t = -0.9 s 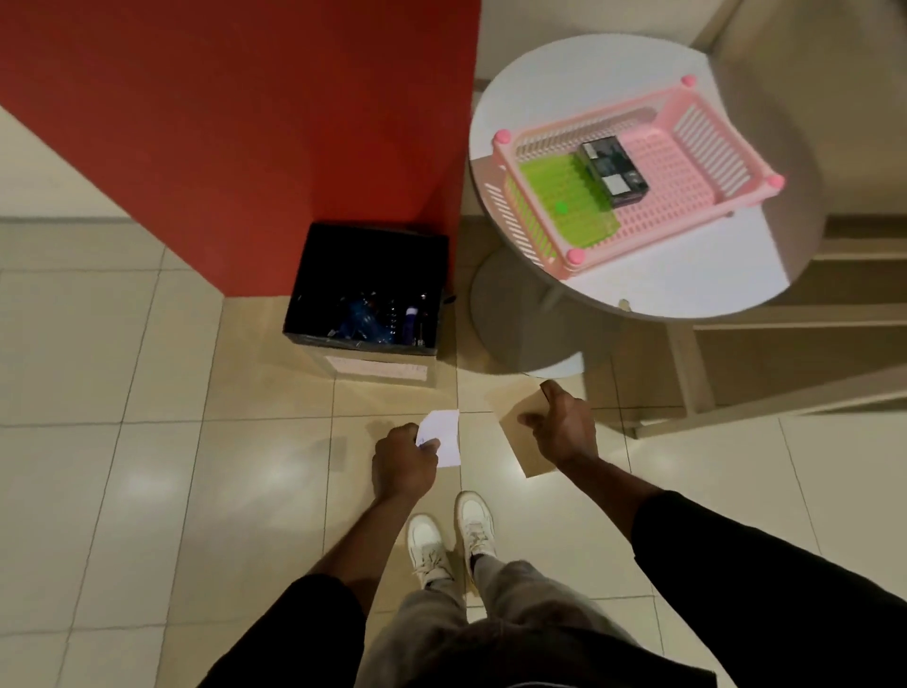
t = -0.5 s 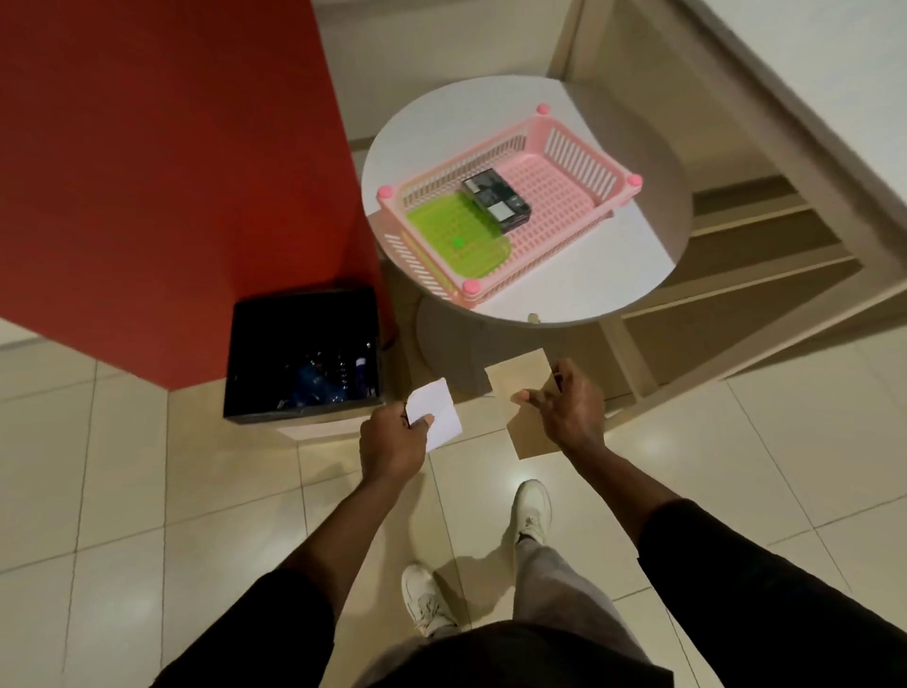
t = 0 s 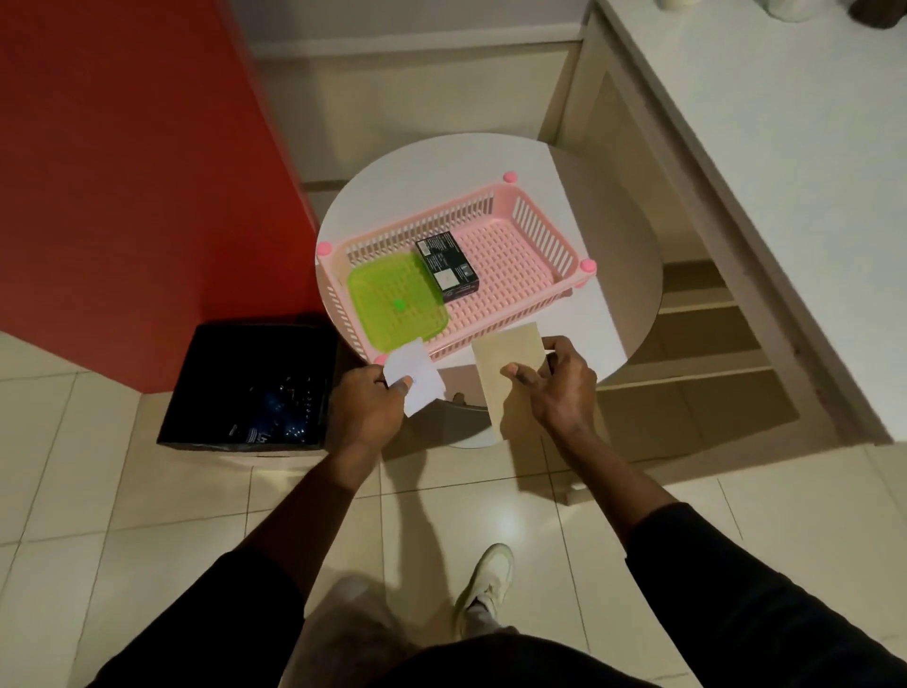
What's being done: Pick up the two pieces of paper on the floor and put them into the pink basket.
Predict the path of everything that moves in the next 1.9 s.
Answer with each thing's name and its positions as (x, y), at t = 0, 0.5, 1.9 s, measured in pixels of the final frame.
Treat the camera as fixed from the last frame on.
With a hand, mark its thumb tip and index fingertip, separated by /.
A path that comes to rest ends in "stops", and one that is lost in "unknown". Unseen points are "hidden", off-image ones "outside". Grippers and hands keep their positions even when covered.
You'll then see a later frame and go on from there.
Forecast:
white piece of paper: (415, 376) (446, 305) (480, 292)
brown piece of paper: (513, 377) (526, 299) (499, 242)
left hand: (413, 376)/(401, 383) (432, 309)/(419, 326) (498, 299)/(485, 300)
right hand: (512, 361)/(540, 345) (522, 279)/(548, 268) (496, 229)/(508, 217)

